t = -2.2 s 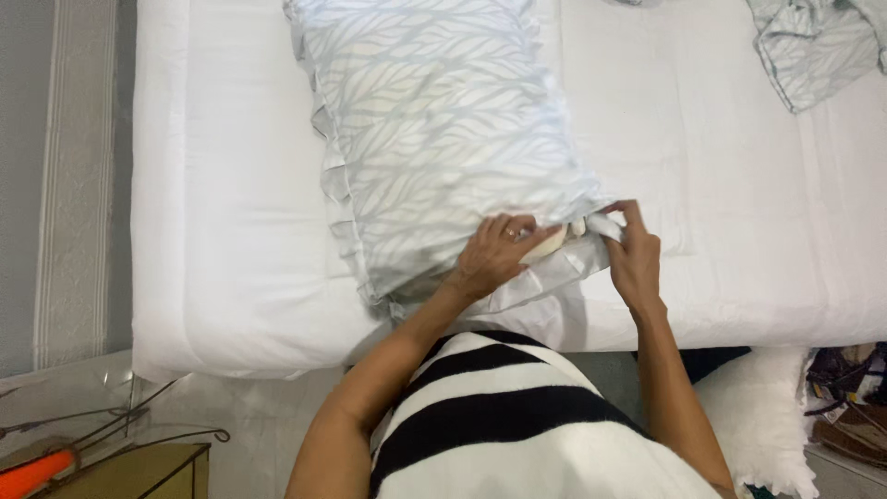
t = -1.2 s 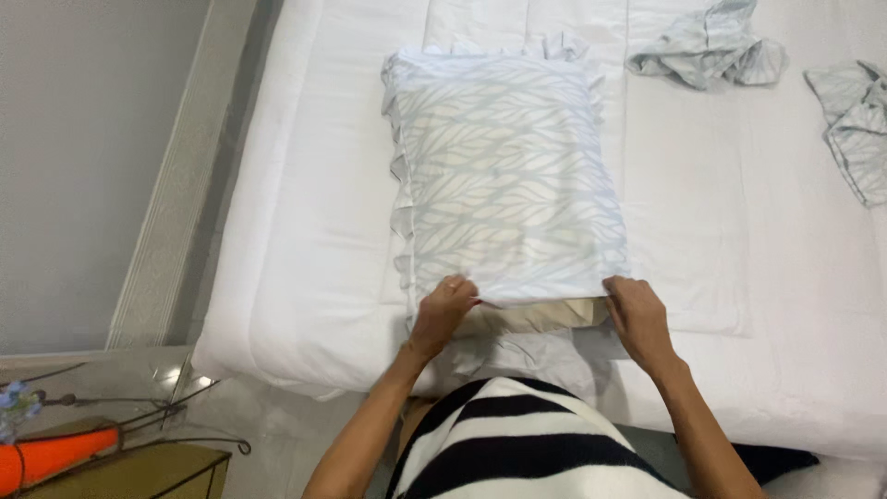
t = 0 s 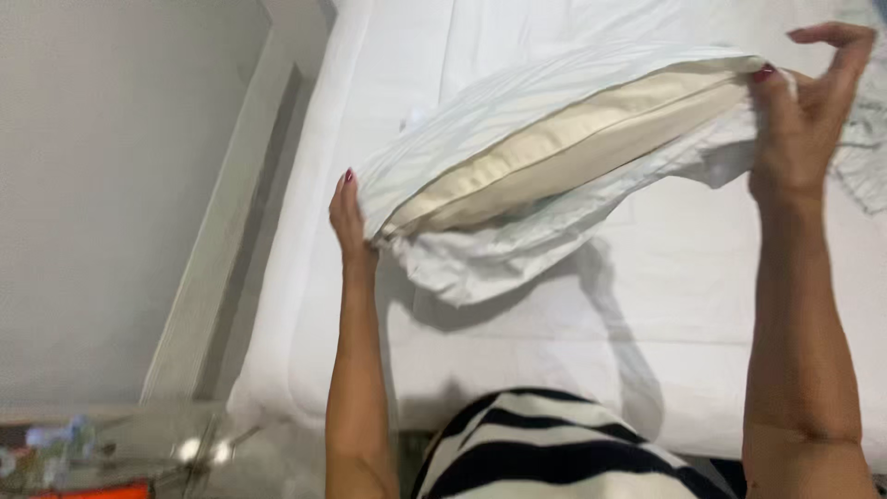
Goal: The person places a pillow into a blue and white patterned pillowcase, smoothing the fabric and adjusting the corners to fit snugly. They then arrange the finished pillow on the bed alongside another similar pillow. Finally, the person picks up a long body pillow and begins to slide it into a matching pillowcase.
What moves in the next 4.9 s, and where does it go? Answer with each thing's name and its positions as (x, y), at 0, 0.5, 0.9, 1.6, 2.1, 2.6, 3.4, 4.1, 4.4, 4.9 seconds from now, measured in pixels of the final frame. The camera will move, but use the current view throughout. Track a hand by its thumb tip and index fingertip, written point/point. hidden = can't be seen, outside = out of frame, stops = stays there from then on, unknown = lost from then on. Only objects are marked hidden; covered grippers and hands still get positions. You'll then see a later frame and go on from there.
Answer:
pillow in blue feather and white leaf pillowcase: (554, 159) (514, 136) (594, 245) (569, 285) (465, 147) (509, 211) (530, 248) (552, 298) (526, 275) (637, 264)
left hand: (364, 190)/(363, 176) (346, 178)/(342, 172) (467, 150)/(468, 135) (409, 128)/(418, 136) (203, 69)/(187, 66) (299, 115)/(268, 112) (466, 289)/(424, 266) (482, 372)/(450, 351) (481, 331)/(449, 330) (689, 475)/(691, 420)

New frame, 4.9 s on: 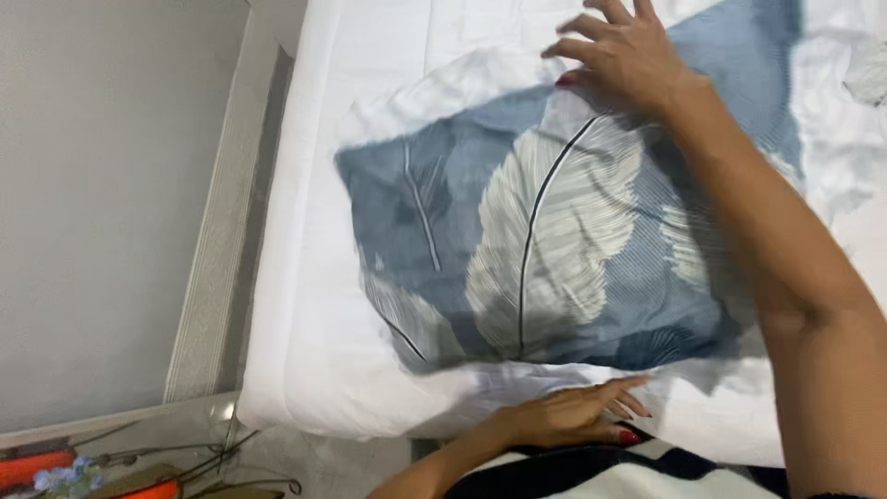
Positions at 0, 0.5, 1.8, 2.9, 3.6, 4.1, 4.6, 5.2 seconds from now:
pillow in blue feather and white leaf pillowcase: (575, 222) (509, 243) (448, 161) (535, 275) (501, 280) (448, 238) (457, 232) (456, 259)
left hand: (624, 426)/(637, 377) (423, 299)/(395, 274) (277, 256)/(247, 245) (385, 239)/(367, 222) (385, 208)/(361, 195) (387, 280)/(362, 254) (449, 282)/(432, 249) (341, 269)/(336, 266)
right hand: (559, 86)/(555, 53) (656, 240)/(686, 216) (715, 145)/(707, 165) (656, 219)/(700, 197) (684, 239)/(715, 224) (510, 293)/(517, 257) (477, 268)/(473, 235) (589, 230)/(597, 243)

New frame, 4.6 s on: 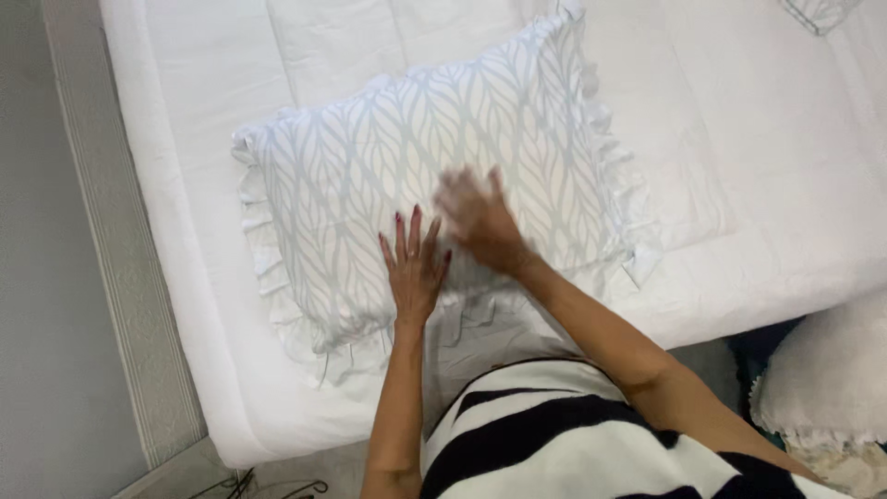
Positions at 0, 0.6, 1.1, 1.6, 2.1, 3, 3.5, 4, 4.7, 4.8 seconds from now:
pillow in blue feather and white leaf pillowcase: (437, 194) (439, 224) (580, 247) (525, 236) (612, 250) (775, 191) (765, 220) (759, 223) (789, 184) (847, 158)
left hand: (437, 252)/(410, 218) (311, 265)/(302, 257) (438, 243)/(389, 217) (370, 310)/(343, 309) (448, 230)/(430, 215) (600, 212)/(559, 189) (577, 240)/(527, 235) (617, 226)/(594, 214) (739, 156)/(676, 147) (786, 120)/(721, 113)
right hand: (466, 232)/(456, 197) (580, 166)/(585, 177) (696, 197)/(748, 158) (709, 246)/(744, 231) (788, 213)/(799, 200) outside (815, 269)/(853, 234) (739, 284)/(766, 237) (873, 130)/(862, 139) outside

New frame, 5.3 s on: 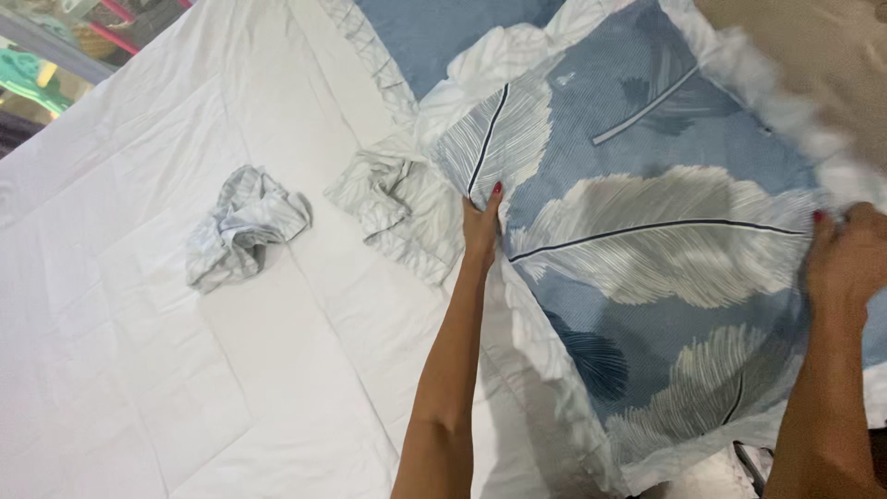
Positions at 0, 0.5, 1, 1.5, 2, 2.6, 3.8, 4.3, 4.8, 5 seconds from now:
pillow in blue feather and white leaf pillowcase: (644, 243) (656, 230) (656, 218) (684, 222) (678, 219) (662, 231) (713, 198) (699, 184) (696, 201) (721, 187)
pale leaf-patterned pillowcase: (399, 208) (399, 208) (380, 192) (231, 161) stops
left hand: (494, 196)/(477, 188) (460, 179)/(448, 191) (347, 172)/(361, 166) (443, 218)/(442, 217) (629, 336)/(619, 320) (618, 396)/(604, 372) (568, 178)/(548, 170) (579, 171)/(551, 173) (580, 200)/(558, 195) (573, 157)/(527, 144)
right hand: (812, 229)/(840, 230) (663, 132)/(704, 86) (531, 206)/(534, 153) (615, 249)/(626, 202) (694, 307)/(739, 267) (723, 217)/(772, 177) (854, 177)/(873, 194) outside outside (872, 148)/outside

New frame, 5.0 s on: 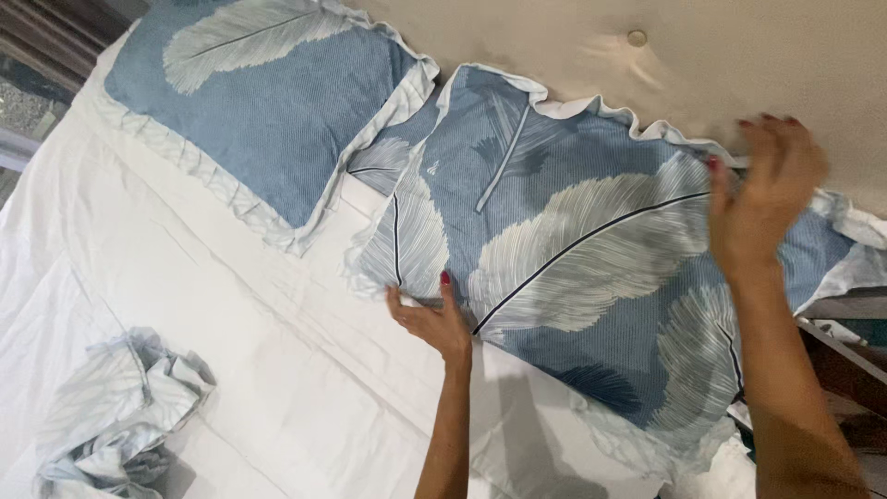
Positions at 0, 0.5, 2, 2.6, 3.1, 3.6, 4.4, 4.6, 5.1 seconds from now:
pillow in blue feather and white leaf pillowcase: (596, 256) (598, 267) (622, 245) (646, 248) (642, 241) (649, 269) (574, 250) (567, 245) (563, 256)
blue feather pillow with ruffled edge: (263, 97) (263, 97) (263, 97) (263, 97) (263, 97) (263, 97) (263, 97) (285, 104) (304, 134)
left hand: (454, 272)/(407, 275) (490, 146)/(449, 119) (449, 267)/(435, 271) (492, 359)/(466, 334) (512, 342)/(493, 325) (511, 320)/(496, 307) (345, 285)/(336, 283) (311, 196)/(315, 206) (350, 228)/(333, 236)
right hand: (703, 172)/(732, 146) (724, 219)/(790, 192) (655, 350)/(691, 302) (694, 377)/(759, 365) (714, 382)/(745, 382) unknown

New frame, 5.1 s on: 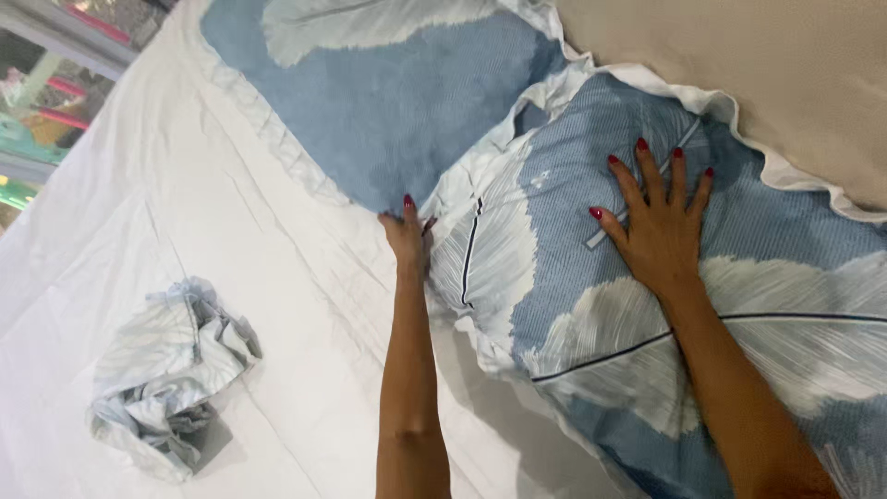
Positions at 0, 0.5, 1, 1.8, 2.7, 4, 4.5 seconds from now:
pillow in blue feather and white leaf pillowcase: (665, 312) (695, 326) (716, 377) hidden hidden hidden hidden
blue feather pillow with ruffled edge: (381, 76) (407, 156) hidden hidden hidden hidden hidden
left hand: (408, 194)/(386, 195) (549, 355)/(526, 317) outside outside outside outside outside
right hand: (595, 210)/(616, 158) (540, 375)/(538, 323) outside outside outside outside outside

